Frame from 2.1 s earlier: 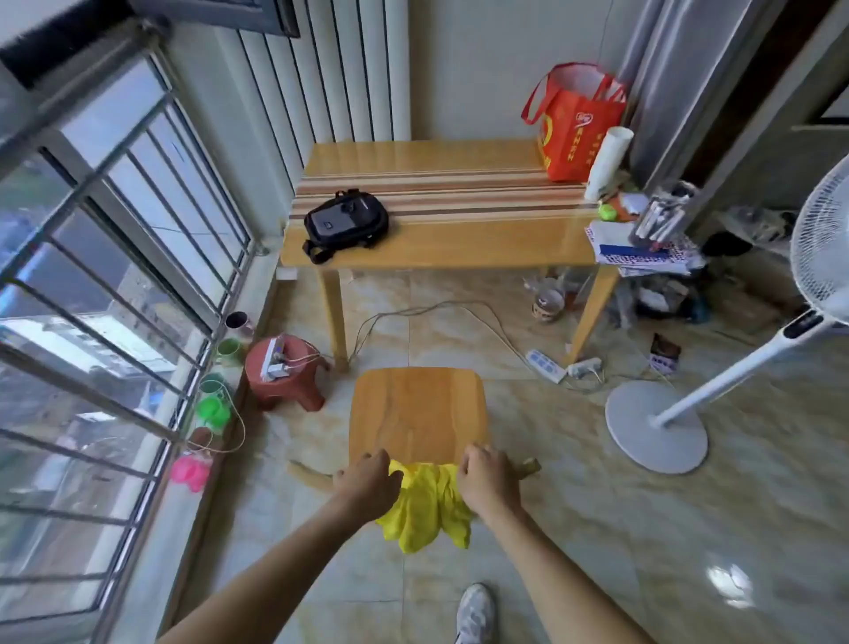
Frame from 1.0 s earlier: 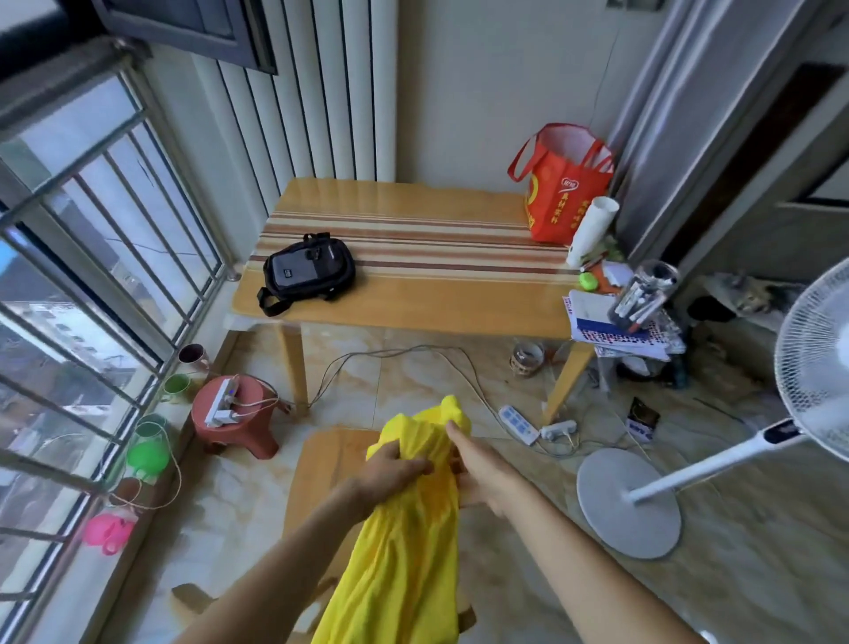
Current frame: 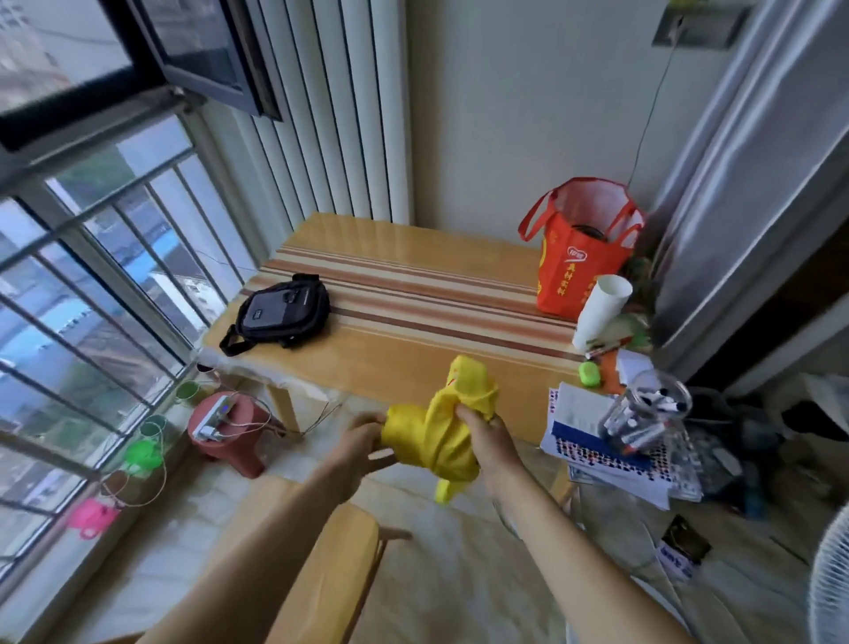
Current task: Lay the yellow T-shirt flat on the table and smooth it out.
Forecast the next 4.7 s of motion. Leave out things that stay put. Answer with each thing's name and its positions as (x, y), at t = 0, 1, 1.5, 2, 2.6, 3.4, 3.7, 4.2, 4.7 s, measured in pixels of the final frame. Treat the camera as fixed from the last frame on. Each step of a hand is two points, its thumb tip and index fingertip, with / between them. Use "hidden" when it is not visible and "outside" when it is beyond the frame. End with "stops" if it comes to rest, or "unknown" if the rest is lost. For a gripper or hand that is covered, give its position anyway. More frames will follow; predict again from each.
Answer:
yellow polo T-shirt: (444, 428) (425, 335) (421, 312) (426, 298) (426, 285) (425, 298) (425, 294) (422, 292) (422, 301)
left hand: (384, 435)/(396, 424) (371, 277)/(369, 277) (394, 291)/(390, 282) (394, 257)/(404, 250) (387, 229)/(388, 226) (372, 320)/(382, 309) (341, 346)/(354, 330) (321, 342)/(335, 334) (324, 338)/(333, 341)
right hand: (449, 403)/(447, 414) (519, 291)/(513, 284) (478, 281)/(478, 281) (493, 268)/(498, 264) (504, 244)/(502, 240) (459, 341)/(472, 334) (460, 362)/(479, 347) (454, 360)/(470, 360) (492, 380)/(498, 381)

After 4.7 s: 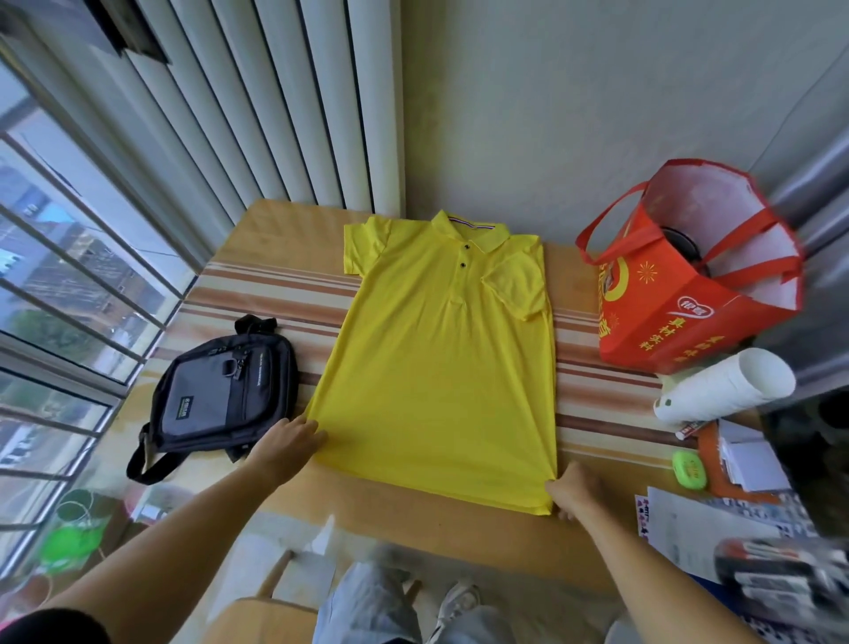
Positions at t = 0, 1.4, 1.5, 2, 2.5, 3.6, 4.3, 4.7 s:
yellow polo T-shirt: (440, 365) (442, 367) (450, 360) (462, 360) (470, 359) (432, 351) (437, 343) (435, 343)
left hand: (297, 444)/(311, 441) (433, 303)/(449, 300) (461, 300)/(475, 292) (530, 278)/(526, 280) (528, 292)/(543, 285) (338, 297)/(325, 297) (374, 265)/(390, 244) (375, 257)/(377, 248)
right hand: (554, 490)/(564, 492) (531, 341)/(524, 338) (528, 345)/(522, 340) (542, 354)/(538, 348) (546, 342)/(543, 336) (350, 272)/(355, 259) (402, 273)/(415, 267) (411, 267)/(418, 270)

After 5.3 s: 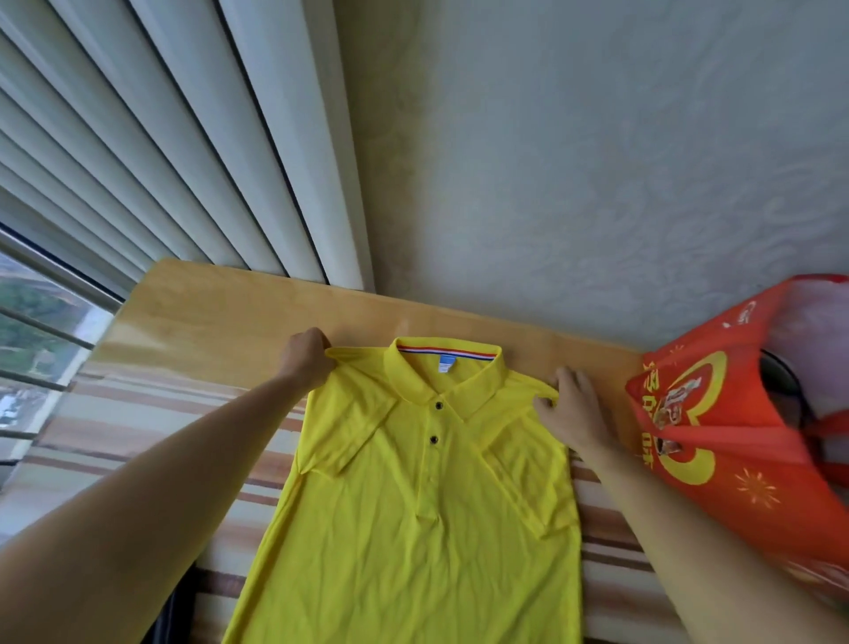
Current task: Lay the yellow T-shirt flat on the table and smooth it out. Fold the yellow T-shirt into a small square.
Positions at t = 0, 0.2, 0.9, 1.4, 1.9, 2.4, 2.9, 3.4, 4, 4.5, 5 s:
yellow polo T-shirt: (427, 518) (426, 516) (430, 498) (425, 549) (425, 577) (424, 619) (427, 540) (436, 456) (443, 443) (450, 407) (452, 405)
left hand: (325, 359)/(326, 353) (317, 353)/(328, 351) (384, 416)/(384, 382) (290, 576)/(275, 534) outside outside (249, 567)/(251, 573) (281, 453)/(296, 427) (297, 376)/(309, 380) (323, 295)/(332, 294) (380, 353)/(379, 323)
right hand: (538, 402)/(553, 392) (550, 399)/(552, 390) (517, 435)/(522, 418) (537, 601)/(546, 583) outside outside (595, 616)/(588, 615) (579, 500)/(571, 480) (606, 417)/(595, 429) (601, 337)/(593, 345) (535, 375)/(540, 363)

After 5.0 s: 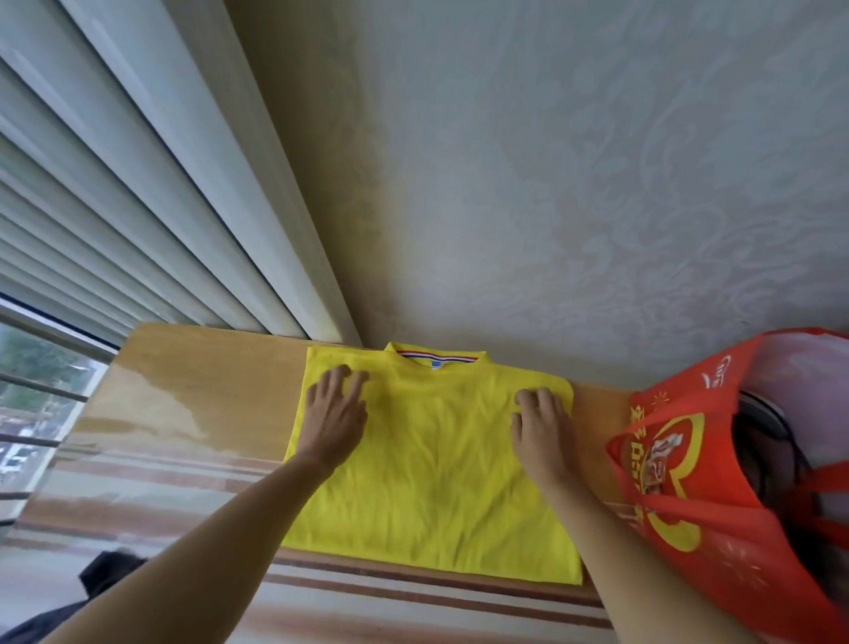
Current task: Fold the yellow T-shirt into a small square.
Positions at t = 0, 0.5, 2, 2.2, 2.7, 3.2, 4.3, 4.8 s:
yellow polo T-shirt: (435, 461) (430, 463) (414, 600) outside outside (376, 626) (367, 636) (378, 629)
left hand: (360, 410)/(359, 379) (280, 488)/(268, 487) outside outside outside/(490, 617) (512, 568)/(491, 533) (453, 593)/(469, 566) (261, 535)/(258, 503)
right hand: (520, 423)/(524, 411) (550, 504)/(569, 503) outside outside outside outside outside outside

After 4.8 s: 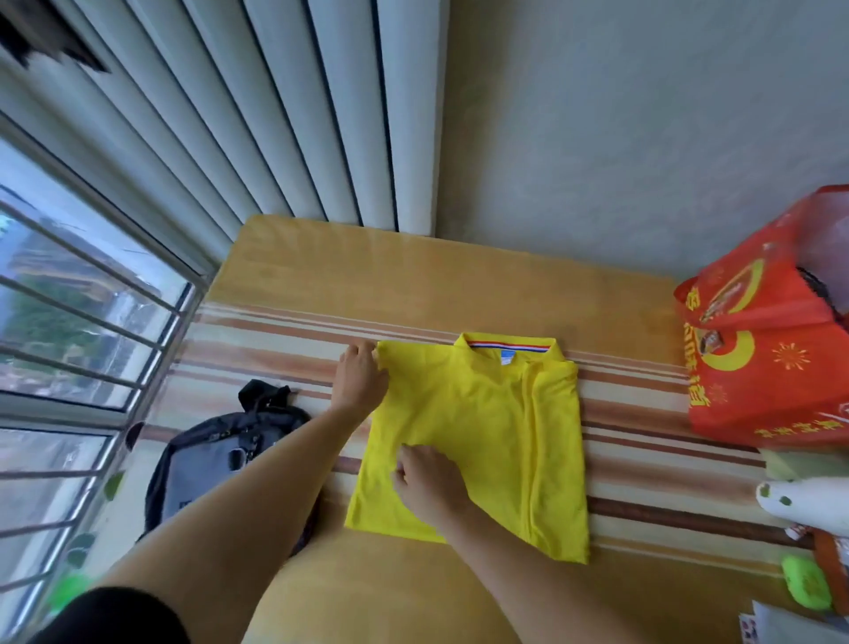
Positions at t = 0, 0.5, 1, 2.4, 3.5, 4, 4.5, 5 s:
yellow polo T-shirt: (475, 445) (475, 446) (490, 450) (510, 448) (512, 457) (510, 502) (517, 486) (506, 434)
left hand: (379, 372)/(371, 352) (401, 362)/(383, 366) (417, 360)/(407, 351) (468, 434)/(473, 399) (460, 511)/(453, 504) (419, 594)/(417, 596) (441, 479)/(446, 495) (443, 388)/(443, 387)
right hand: (398, 466)/(405, 466) (338, 552)/(365, 514) (404, 507)/(414, 500) (477, 502)/(468, 495) (556, 549)/(562, 535) (580, 595)/(589, 590) (598, 494)/(590, 514) (578, 398)/(572, 398)

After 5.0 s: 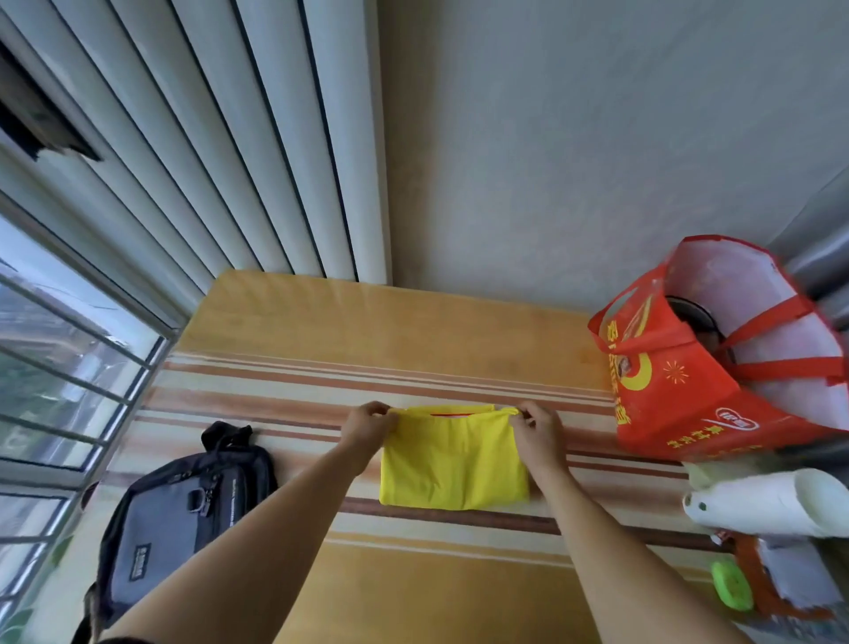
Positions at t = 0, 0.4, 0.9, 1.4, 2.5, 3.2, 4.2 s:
yellow polo T-shirt: (452, 458) (451, 450) (453, 450) (455, 454) (454, 463) (449, 456) (400, 460)
left hand: (394, 417)/(395, 418) (381, 412)/(380, 417) (396, 429)/(386, 447) (397, 507)/(390, 494) (418, 472)/(421, 440) (416, 500)/(450, 472) (394, 463)/(384, 452)
right hand: (514, 421)/(509, 422) (512, 415)/(520, 420) (510, 425)/(522, 444) (513, 490)/(526, 498) (509, 441)/(520, 450) (496, 474)/(513, 471) (417, 464)/(386, 437)

